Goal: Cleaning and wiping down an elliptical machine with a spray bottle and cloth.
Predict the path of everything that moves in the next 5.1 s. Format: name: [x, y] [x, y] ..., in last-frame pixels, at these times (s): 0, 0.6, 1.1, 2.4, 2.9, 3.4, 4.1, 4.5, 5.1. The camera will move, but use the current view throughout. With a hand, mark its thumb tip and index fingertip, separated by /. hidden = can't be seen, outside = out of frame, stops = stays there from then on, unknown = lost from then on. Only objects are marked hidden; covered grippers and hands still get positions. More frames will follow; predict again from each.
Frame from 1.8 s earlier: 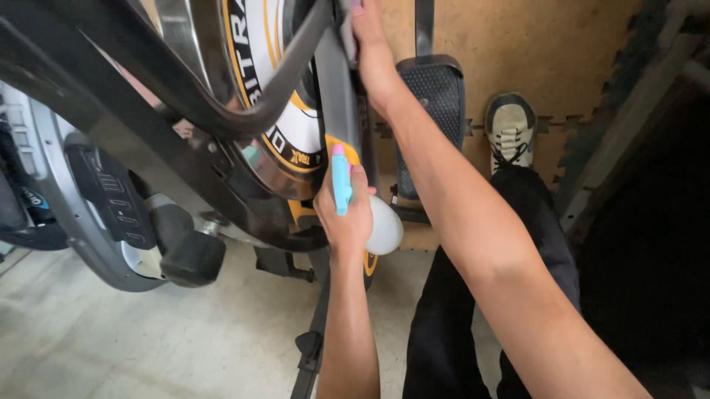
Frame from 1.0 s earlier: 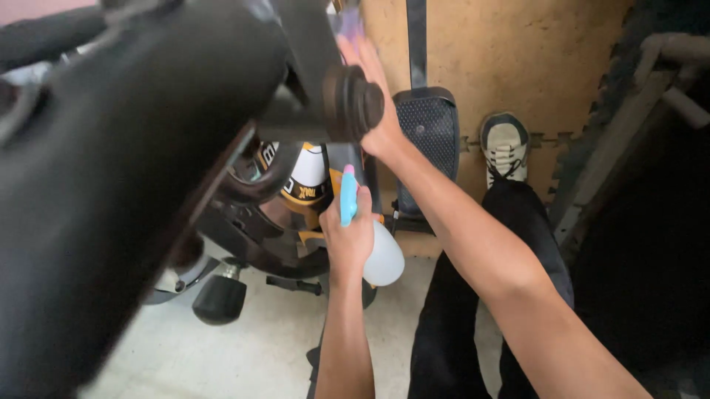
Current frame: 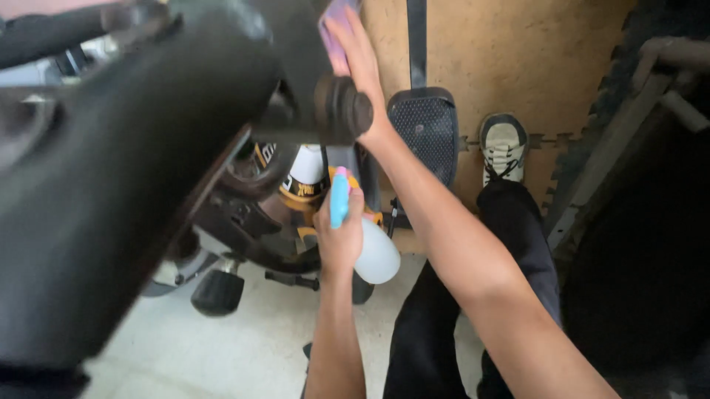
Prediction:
white spray bottle with blue and pink trigger: [364, 235] [358, 261] [349, 252] [356, 327] outside outside outside outside outside
purple cleaning cloth: [337, 31] [340, 116] [340, 135] [344, 174] [373, 290] [382, 381] outside outside hidden
left hand: [356, 191]/[345, 173] [353, 213]/[352, 209] [343, 206]/[340, 194] [350, 287]/[337, 260] outside outside outside outside unknown
right hand: [328, 60]/[337, 20] [326, 147]/[317, 132] [337, 166]/[330, 152] [341, 194]/[335, 160] [381, 298]/[377, 267] [395, 398]/[393, 364] outside outside unknown

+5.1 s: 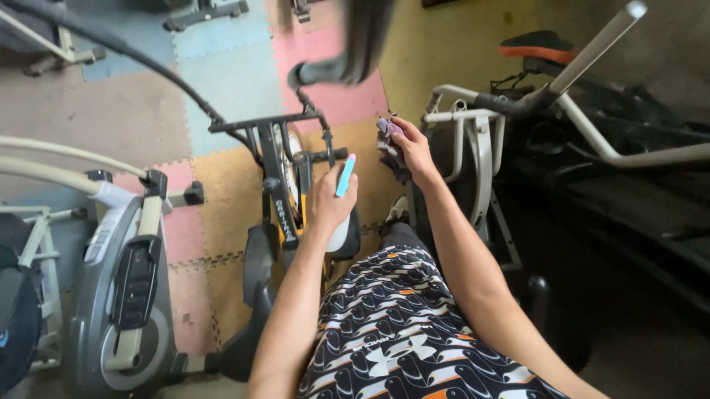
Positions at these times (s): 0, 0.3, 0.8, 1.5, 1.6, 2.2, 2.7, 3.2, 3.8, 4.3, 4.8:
white spray bottle with blue and pink trigger: [342, 211] [369, 154] [387, 87] [379, 82] [373, 96] [337, 193] [328, 235] [351, 139] [337, 78] [324, 57] outside
purple cleaning cloth: [390, 139] [406, 90] [426, 38] [408, 31] [398, 39] [351, 124] [342, 149] [349, 82] [324, 28] [262, 27] outside
left hand: [354, 175]/[349, 161] [384, 114]/[379, 118] [398, 45]/[395, 54] [383, 41]/[381, 52] [377, 55]/[376, 68] [333, 157]/[330, 160] [319, 200]/[317, 208] [346, 98]/[333, 82] [329, 40]/[298, 31] [309, 35]/[281, 31] outside
right hand: [394, 134]/[392, 119] [410, 89]/[406, 76] [434, 38]/[428, 23] [415, 29]/[408, 15] [404, 34]/[396, 21] [350, 118]/[349, 115] [339, 141]/[330, 135] [341, 70]/[333, 69] [318, 15]/[307, 14] [253, 17]/[241, 13] outside

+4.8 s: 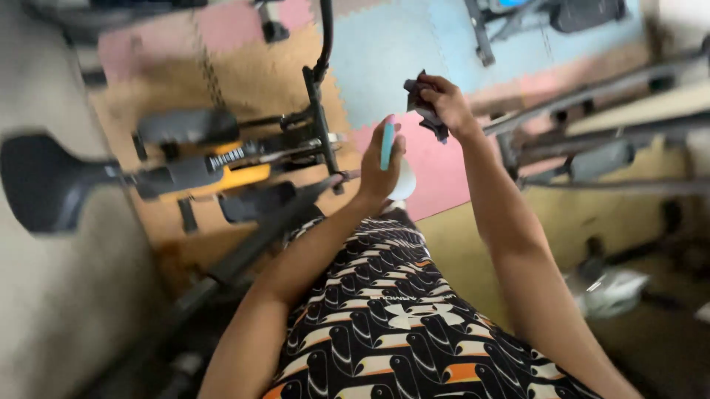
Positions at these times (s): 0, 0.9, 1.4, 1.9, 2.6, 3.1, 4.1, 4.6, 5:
white spray bottle with blue and pink trigger: [396, 166] [342, 133] [384, 132] [432, 174] [421, 167] [424, 166] [402, 172] [396, 175] [386, 180]
purple cleaning cloth: [425, 105] [339, 74] [352, 87] [372, 114] [379, 157] [348, 172] [345, 166] [360, 156] [337, 172]
left hand: [400, 138]/[392, 118] [318, 96]/[316, 96] [347, 110]/[355, 119] [396, 172]/[405, 169] [407, 169]/[403, 177] [411, 170]/[407, 175] [392, 175]/[390, 176] [387, 177]/[385, 177] [378, 178]/[376, 182]
right hand: [423, 93]/[417, 80] [330, 67]/[318, 61] [346, 85]/[334, 92] [371, 114]/[355, 115] [389, 143]/[370, 160] [357, 166]/[357, 179] [354, 172]/[347, 175] [361, 152]/[362, 158] [341, 172]/[328, 170]

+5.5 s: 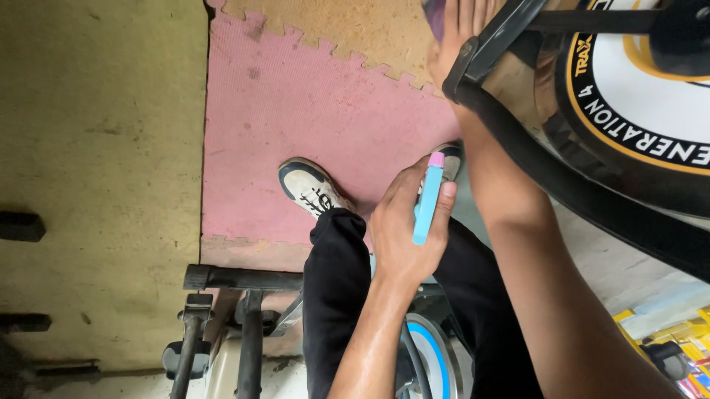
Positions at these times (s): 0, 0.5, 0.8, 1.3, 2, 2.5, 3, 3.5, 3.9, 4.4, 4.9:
white spray bottle with blue and pink trigger: [426, 205] [451, 215] [465, 227] [459, 258] [494, 229] [381, 174] [360, 186] stops
purple cleaning cloth: [439, 17] [484, 12] [496, 37] [515, 78] [463, 138] [432, 175] [440, 219] [617, 83] outside [632, 145] [551, 122]
black, white and yellow elliptical flywheel: [671, 61] [671, 61] [671, 61] [671, 61] [671, 61] [671, 61] [671, 61] outside outside outside outside
left hand: [452, 183]/[431, 156] [478, 196]/[457, 167] [495, 213]/[469, 180] [493, 250]/[473, 222] [596, 216]/[566, 189] [398, 181]/[384, 148] [415, 228]/[393, 191] [614, 131]/[614, 82] outside outside [612, 121]/[583, 88]
right hand: [436, 37]/outside [472, 54]/[473, 32] [522, 38]/[534, 0] [477, 102]/[477, 78] [478, 205]/[482, 177] [441, 193]/[435, 164] [470, 225]/[458, 187] outside outside [573, 133]/[557, 129] outside

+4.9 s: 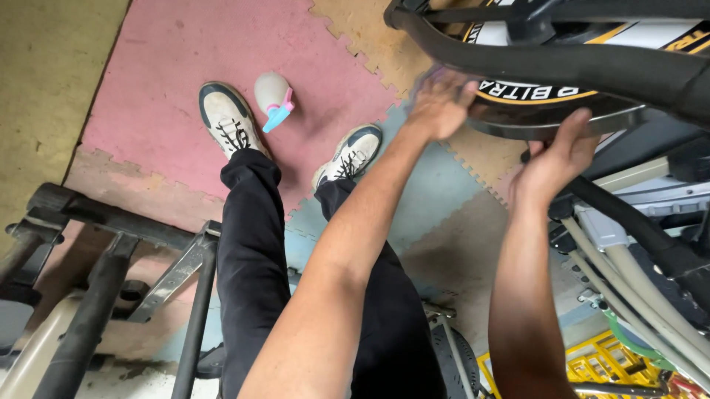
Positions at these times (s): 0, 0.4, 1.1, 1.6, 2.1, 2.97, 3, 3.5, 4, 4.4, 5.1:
purple cleaning cloth: [435, 83] [661, 46] [501, 78] [483, 69] [582, 69] [474, 72] [474, 70] [477, 65] [435, 49] [569, 79] [340, 140]
black, white and yellow elliptical flywheel: [560, 39] [561, 40] [576, 25] [579, 32] [563, 28] [568, 40] [568, 40] [558, 40] [552, 49] [548, 49] [517, 61]
left hand: [472, 82]/[459, 64] [602, 111]/[621, 96] [559, 80]/[553, 66] [496, 84]/[497, 67] [617, 100]/[633, 80] [492, 86]/[483, 63] [496, 87]/[487, 67] [490, 90]/[496, 76] [440, 58]/[435, 43] [585, 118]/[604, 78] [320, 130]/[307, 121]
right hand: [583, 114]/[569, 109] [472, 113]/[467, 122] [551, 117]/[560, 110] [465, 105]/[467, 90] [531, 134]/[551, 106] [460, 115]/[467, 106] [463, 118]/[471, 108] [523, 134]/[555, 120] [523, 123]/[561, 125] [424, 111]/[434, 102] [340, 152]/[330, 128]

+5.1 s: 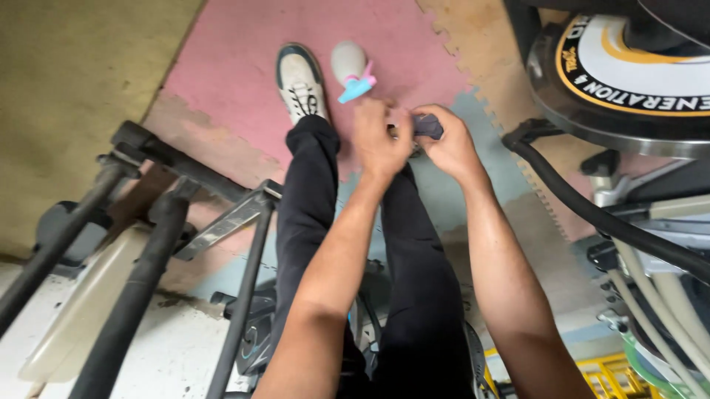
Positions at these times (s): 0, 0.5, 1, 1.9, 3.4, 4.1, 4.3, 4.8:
white spray bottle with blue and pink trigger: [352, 69] [360, 82] [425, 186] [523, 249] [467, 201] [470, 192] stops
purple cleaning cloth: [422, 126] [399, 168] [397, 259] [472, 279] [434, 229] [479, 208] [518, 185] hidden
black, white and yellow elliptical flywheel: [643, 55] [643, 55] [643, 55] [643, 55] [643, 55] [643, 55] [643, 55] outside
left hand: [405, 114]/[394, 103] [363, 101]/[360, 83] [441, 197]/[419, 175] [560, 279]/[525, 257] [454, 223]/[468, 204] [528, 176]/[558, 154] [631, 157]/[694, 116] [683, 20]/outside
right hand: [419, 138]/[414, 113] [411, 173]/[403, 152] [411, 204]/[462, 148] [501, 244]/[547, 218] [460, 215]/[467, 209] [485, 214]/[479, 204] [521, 190]/[509, 185] [616, 45]/[618, 22]

